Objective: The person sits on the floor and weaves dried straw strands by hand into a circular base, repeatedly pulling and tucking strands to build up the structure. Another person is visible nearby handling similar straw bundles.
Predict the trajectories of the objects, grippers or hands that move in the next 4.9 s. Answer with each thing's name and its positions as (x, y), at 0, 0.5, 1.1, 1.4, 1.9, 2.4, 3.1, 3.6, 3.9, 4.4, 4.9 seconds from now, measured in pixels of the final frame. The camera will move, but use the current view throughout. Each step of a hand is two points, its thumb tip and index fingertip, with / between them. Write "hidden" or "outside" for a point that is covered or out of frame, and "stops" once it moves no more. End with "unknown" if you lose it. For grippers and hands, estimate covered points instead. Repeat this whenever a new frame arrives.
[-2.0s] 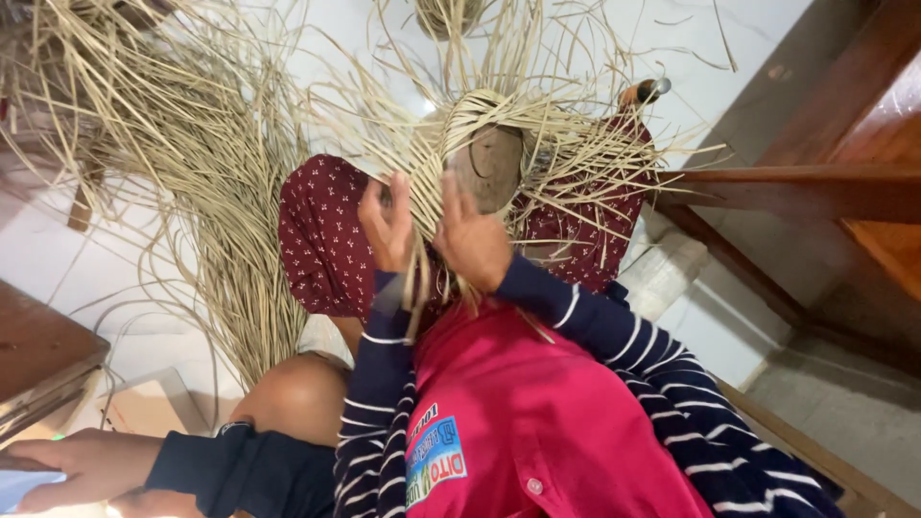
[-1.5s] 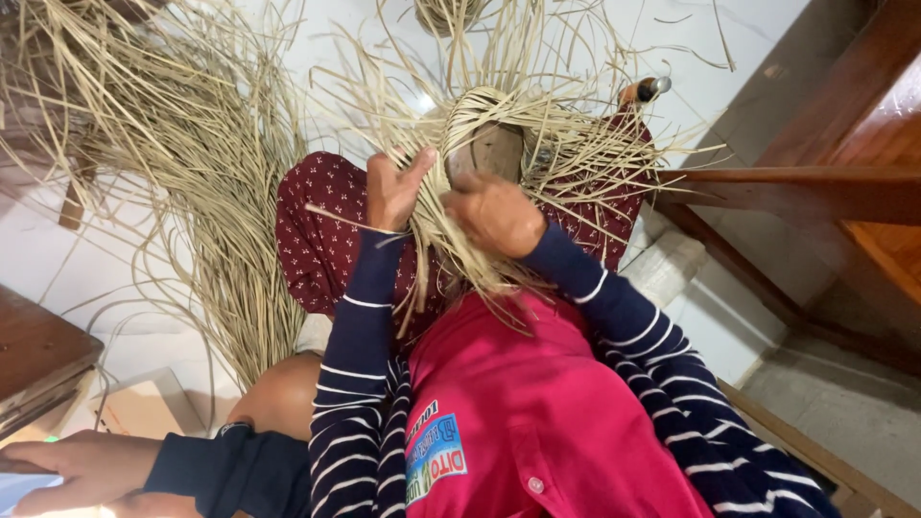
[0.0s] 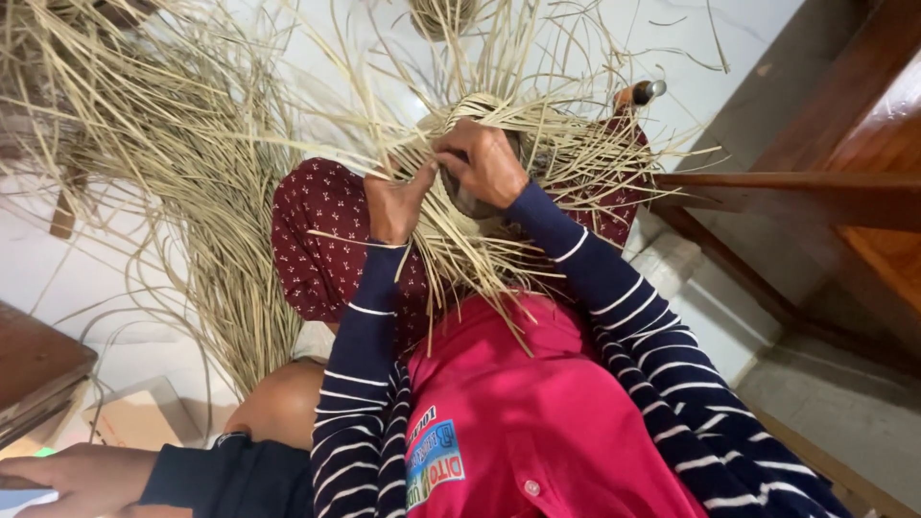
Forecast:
left hand: (433, 149)/(415, 153) (433, 179)/(430, 182) (425, 146)/(413, 135) (409, 150)/(396, 134) (410, 197)/(398, 197) (397, 178)/(395, 180) (390, 180)/(392, 176) (394, 181)/(393, 179) (385, 181)/(391, 187) (394, 182)/(395, 189) (398, 181)/(397, 194)
right hand: (434, 155)/(434, 148) (419, 186)/(420, 191) (378, 254)/(377, 258) (377, 264)/(374, 272) (363, 269)/(359, 273) (464, 172)/(418, 155) (400, 167)/(409, 145) (383, 170)/(398, 144) (380, 168)/(411, 145) (464, 129)/(397, 133) (389, 159)/(387, 153)

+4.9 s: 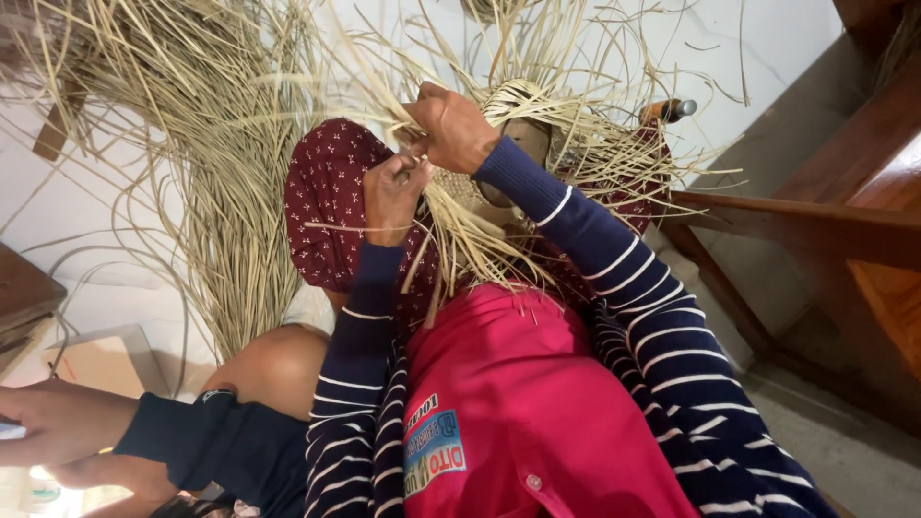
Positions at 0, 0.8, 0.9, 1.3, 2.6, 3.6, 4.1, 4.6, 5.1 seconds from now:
left hand: (428, 166)/(424, 179) (418, 161)/(413, 174) (420, 162)/(422, 169) (441, 156)/(440, 168) (433, 164)/(428, 159) (422, 162)/(426, 166) (446, 151)/(435, 168) (430, 154)/(424, 166) (452, 156)/(427, 164)
right hand: (419, 142)/(419, 136) (416, 154)/(426, 131) (419, 148)/(431, 135) (440, 189)/(438, 175) (427, 136)/(440, 139) (452, 171)/(461, 173) (429, 125)/(429, 118) (450, 152)/(448, 147) (434, 128)/(440, 115)

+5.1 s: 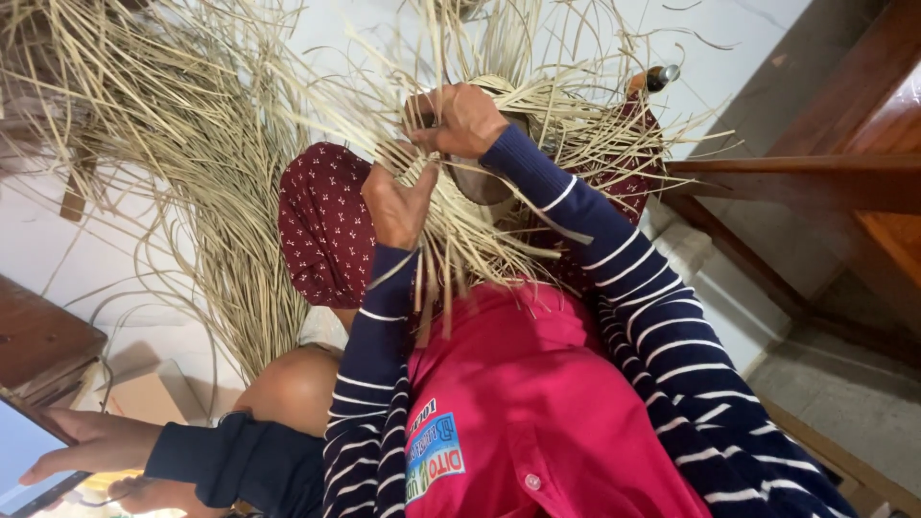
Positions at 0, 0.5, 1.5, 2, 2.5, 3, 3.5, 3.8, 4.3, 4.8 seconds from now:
left hand: (430, 161)/(408, 172) (419, 159)/(416, 163) (427, 156)/(423, 148) (430, 149)/(407, 131) (438, 149)/(430, 157) (437, 143)/(431, 144) (431, 157)/(412, 185) (439, 147)/(432, 144) (430, 159)/(426, 159) (444, 150)/(406, 164)
right hand: (409, 137)/(415, 122) (439, 184)/(427, 173) (439, 166)/(443, 168) (426, 137)/(431, 133) (426, 147)/(433, 150) (427, 155)/(433, 139) (442, 140)/(447, 141) (424, 129)/(428, 126) (420, 139)/(434, 130) (468, 195)/(456, 195)

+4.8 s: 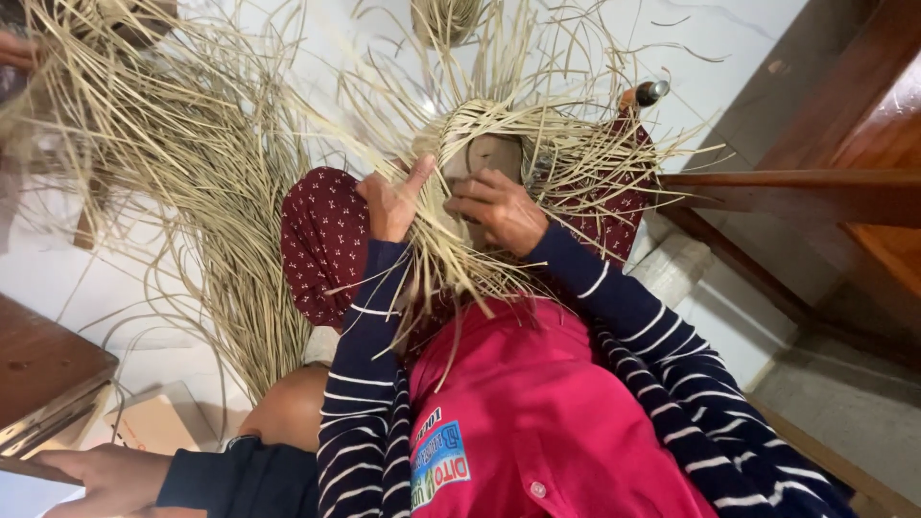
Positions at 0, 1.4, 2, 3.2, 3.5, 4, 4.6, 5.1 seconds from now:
left hand: (439, 161)/(403, 176) (437, 163)/(419, 172) (440, 166)/(425, 173) (416, 171)/(406, 172) (442, 161)/(406, 156) (405, 206)/(393, 201) (399, 199)/(397, 197) (392, 189)/(399, 200)
right hand: (461, 204)/(450, 204) (406, 98)/(408, 96) (433, 160)/(439, 151) (362, 242)/(362, 240) (374, 250)/(375, 252) (366, 272)/(375, 274) (444, 201)/(415, 179) (391, 191)/(388, 176)

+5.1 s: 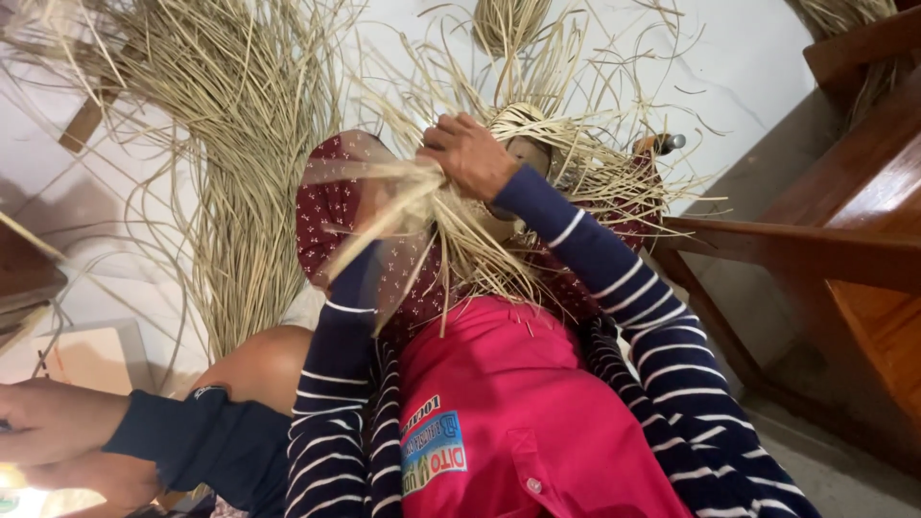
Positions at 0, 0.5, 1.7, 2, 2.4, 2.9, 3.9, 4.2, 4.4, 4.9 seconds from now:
left hand: (422, 176)/(425, 188) (430, 178)/(435, 185) (438, 184)/(428, 164) (437, 177)/(435, 174) (433, 175)/(433, 171) (438, 171)/(437, 170) (448, 167)/(440, 173) (442, 167)/(431, 185) (449, 170)/(446, 166) (441, 166)/(440, 170)
right hand: (426, 175)/(428, 160) (429, 197)/(438, 179) (439, 163)/(435, 168) (434, 147)/(438, 146) (424, 173)/(437, 166) (441, 178)/(449, 175) (442, 156)/(447, 157) (456, 91)/(428, 102) (441, 149)/(456, 129) (435, 162)/(449, 157)

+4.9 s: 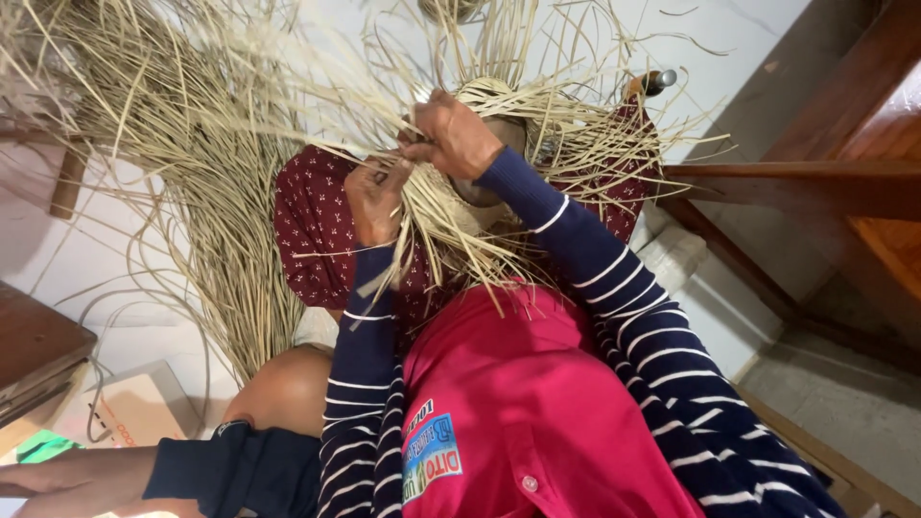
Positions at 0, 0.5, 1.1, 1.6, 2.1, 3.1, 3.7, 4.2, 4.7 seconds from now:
left hand: (407, 157)/(408, 161) (415, 154)/(416, 154) (417, 166)/(418, 160) (409, 161)/(406, 152) (415, 153)/(416, 150) (417, 151)/(411, 141) (440, 144)/(403, 136) (419, 154)/(405, 179) (433, 150)/(412, 161)
right hand: (404, 152)/(419, 143) (419, 177)/(425, 170) (419, 161)/(428, 155) (429, 174)/(433, 177) (406, 121)/(417, 117) (427, 155)/(441, 158) (430, 142)/(439, 137) (430, 131)/(431, 137) (412, 95)/(426, 95)

